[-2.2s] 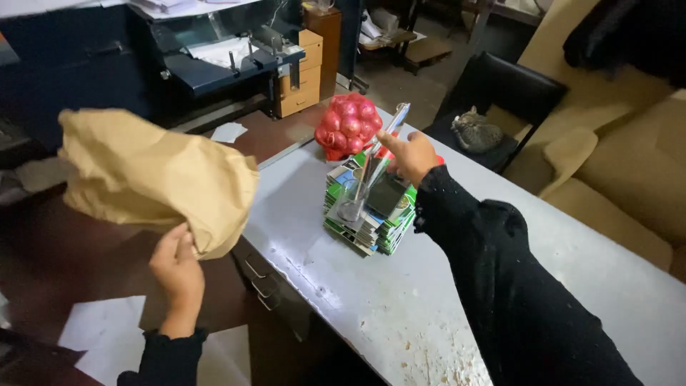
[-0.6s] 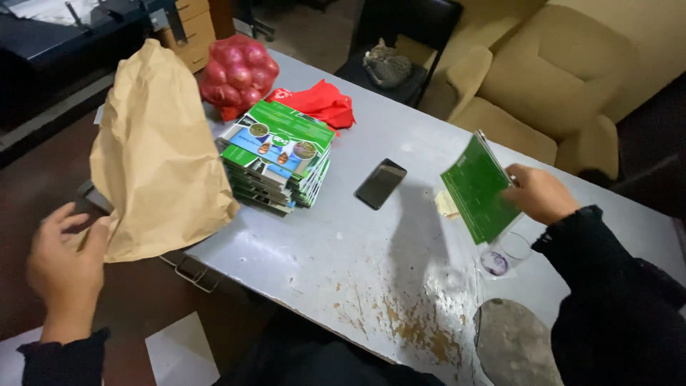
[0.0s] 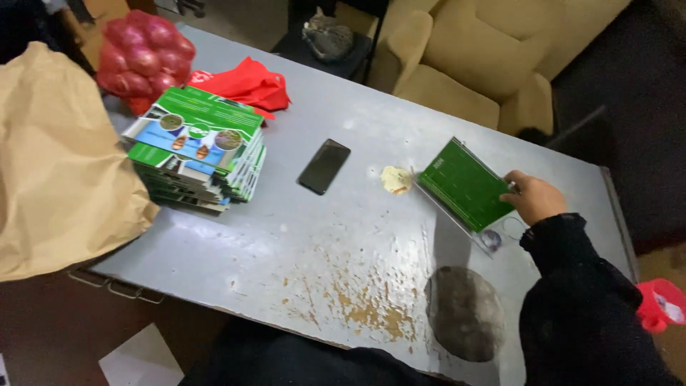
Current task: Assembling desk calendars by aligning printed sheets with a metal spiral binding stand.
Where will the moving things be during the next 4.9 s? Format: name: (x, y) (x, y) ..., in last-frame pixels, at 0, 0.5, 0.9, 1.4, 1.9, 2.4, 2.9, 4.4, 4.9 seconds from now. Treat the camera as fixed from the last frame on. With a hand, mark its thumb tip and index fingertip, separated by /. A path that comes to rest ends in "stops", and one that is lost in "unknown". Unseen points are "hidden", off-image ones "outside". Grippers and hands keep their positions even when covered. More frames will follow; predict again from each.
brown paper bag: (43, 173) (51, 169) (34, 160) (175, 191) stops
clear acrylic calendar stand with rings: (467, 197) (471, 193) (471, 193) (471, 193) (471, 193) (471, 193) (472, 195) (419, 198) (413, 204)
green 2026 calendar sheets: (465, 186) (470, 185) (470, 185) (470, 185) (470, 185) (470, 185) (470, 187) (425, 211) (414, 211)
black smartphone: (324, 166) (324, 166) (325, 159) (346, 181) (465, 266) (530, 292) (540, 314) stops
right hand: (504, 196)/(506, 183) (389, 198)/(399, 165) (292, 169)/(309, 157) (340, 199)/(338, 185) (454, 295)/(466, 269) (520, 308)/(533, 286) (503, 201)/(515, 189) (440, 200)/(449, 191) (433, 196)/(441, 193)

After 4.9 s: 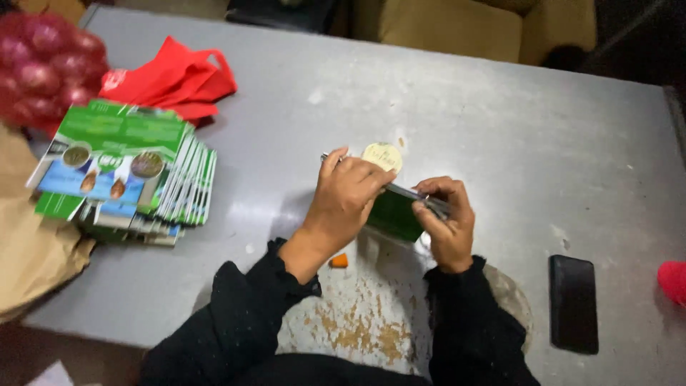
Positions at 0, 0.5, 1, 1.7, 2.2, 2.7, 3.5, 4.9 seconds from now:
clear acrylic calendar stand with rings: (391, 206) (369, 181) (375, 176) (378, 176) (391, 161) (403, 156) (399, 161) (403, 163)
green 2026 calendar sheets: (394, 214) (362, 187) (366, 182) (368, 188) (367, 192) (369, 202) (381, 185) (399, 174)
left hand: (385, 183)/(390, 174) (323, 167)/(324, 150) (329, 180)/(329, 161) (333, 184)/(336, 167) (351, 170)/(362, 166) (368, 166)/(369, 176) (373, 171)/(372, 172) (374, 173)/(377, 176)
right hand: (415, 197)/(425, 191) (405, 172)/(411, 162) (347, 176)/(342, 171) (344, 179)/(346, 182) (378, 174)/(383, 178) (381, 178)/(385, 180) (379, 178)/(381, 176) (385, 185)/(388, 186)

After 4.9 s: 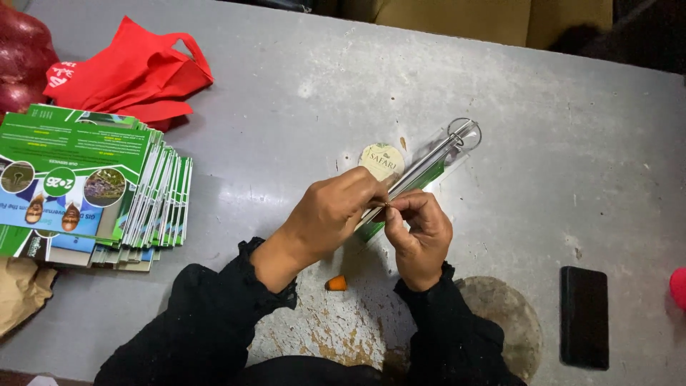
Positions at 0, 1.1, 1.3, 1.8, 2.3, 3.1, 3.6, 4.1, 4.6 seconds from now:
clear acrylic calendar stand with rings: (413, 180) (417, 189) (417, 189) (417, 180) (416, 185) (414, 190) (407, 193) (380, 172) (369, 163)
green 2026 calendar sheets: (407, 193) (408, 204) (408, 204) (411, 197) (408, 203) (411, 204) (407, 210) (386, 184) (376, 170)
left hand: (379, 196)/(383, 201) (367, 158)/(376, 162) (403, 138)/(410, 129) (453, 133)/(459, 132) (455, 136)/(459, 145) (406, 143)/(409, 140) (370, 252)/(364, 225) (327, 195)/(327, 189) (313, 170)/(309, 166)
right hand: (391, 207)/(394, 207) (458, 184)/(459, 183) (481, 154)/(484, 150) (462, 144)/(462, 142) (459, 149)/(457, 150) (485, 149)/(484, 147) (463, 166)/(466, 152) (443, 167)/(464, 139) (443, 134)/(452, 135)

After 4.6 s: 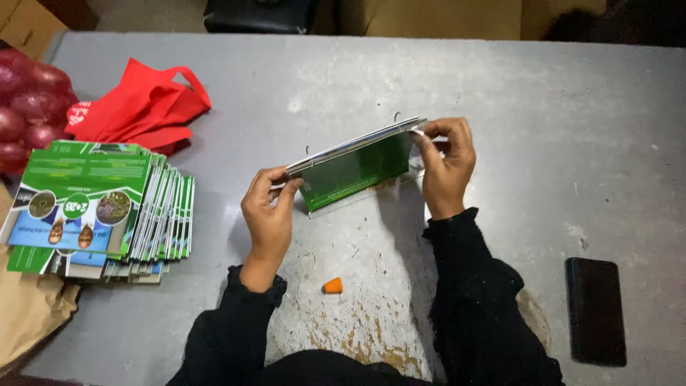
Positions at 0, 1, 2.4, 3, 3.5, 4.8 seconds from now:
clear acrylic calendar stand with rings: (357, 166) (370, 159) stops
green 2026 calendar sheets: (356, 172) (380, 197) (364, 307) (320, 349) (305, 339) (389, 281)
calendar sheet set with portrait cover: (77, 202) (77, 202) (77, 202) (77, 202) (77, 202) (101, 202)
left hand: (295, 177)/(291, 173) (293, 194)/(302, 183) (278, 299)/(285, 291) (228, 331)/(239, 341) (175, 354)/(188, 353) (81, 214)/(94, 158)
right hand: (416, 131)/(425, 131) (431, 144)/(432, 150) (432, 251)/(431, 248) (389, 318)/(382, 336) (374, 301)/(380, 306) (452, 256)/(455, 259)

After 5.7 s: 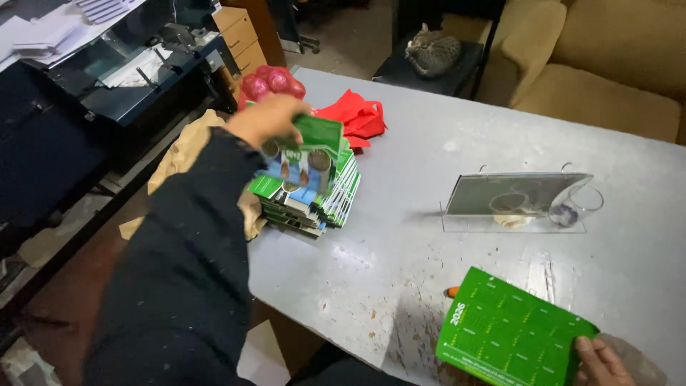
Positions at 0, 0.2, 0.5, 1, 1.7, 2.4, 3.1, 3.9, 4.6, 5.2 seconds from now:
green 2026 calendar sheets: (514, 332) (535, 334) (587, 348) stops
orange rubber thimble: (452, 292) (452, 292) (452, 292) (452, 292) (452, 292) (452, 292) (452, 292) (573, 282) (618, 294) (618, 294)
calendar sheet set with portrait cover: (298, 155) (285, 133) (306, 175) (481, 306) (469, 332) (469, 338) (394, 283) (393, 296) (434, 309) (435, 314)
left hand: (294, 144)/(309, 128) (267, 124)/(283, 94) (300, 193)/(282, 164) (443, 313)/(434, 317) (432, 322)/(413, 311) (421, 316)/(414, 319) (369, 291)/(358, 271) (370, 295)/(362, 281) (406, 313)/(397, 293) (405, 308)/(399, 293)
right hand: (581, 345)/(583, 353) (599, 361)/(604, 348) (667, 375)/(677, 374) (518, 366)/(540, 346) (498, 350)/(518, 336) (496, 351)/(507, 352) (476, 317)/(488, 299) (570, 285)/(573, 282) (495, 330)/(511, 309) (603, 364)/(672, 364)

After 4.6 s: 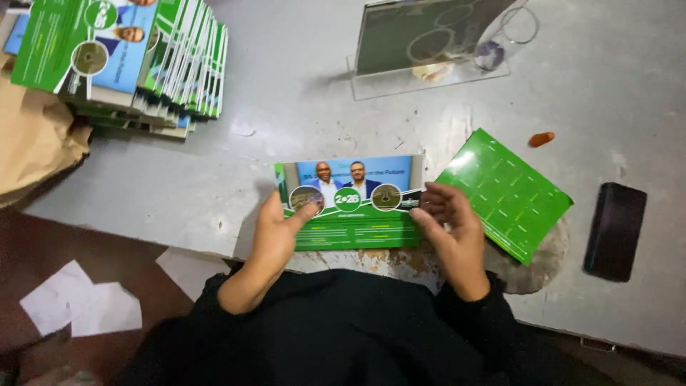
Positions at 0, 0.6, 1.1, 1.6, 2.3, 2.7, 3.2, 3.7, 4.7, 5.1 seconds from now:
green 2026 calendar sheets: (506, 195) (506, 195) (502, 198) (458, 218) (388, 218) (385, 210) (384, 212) (381, 213) (376, 225) (377, 224)
calendar sheet set with portrait cover: (349, 202) (352, 204) (352, 206) (356, 204) (372, 174) (381, 172) (385, 175) (384, 176) (380, 185) (381, 184)
left hand: (320, 210)/(307, 190) (317, 206)/(310, 188) (318, 208)/(311, 191) (330, 207)/(318, 188) (331, 202)/(324, 181) (325, 201)/(320, 182) (331, 202)/(327, 178) (330, 204)/(323, 179) (330, 207)/(325, 184) (329, 207)/(325, 184)
right hand: (416, 211)/(434, 183) (515, 215)/(575, 202) (524, 215)/(585, 196) (514, 214)/(528, 225) (430, 197)/(433, 197) (429, 196)/(431, 201) (426, 197)/(434, 202) (426, 196)/(431, 202) (454, 191)/(461, 183) (455, 192)/(453, 185)

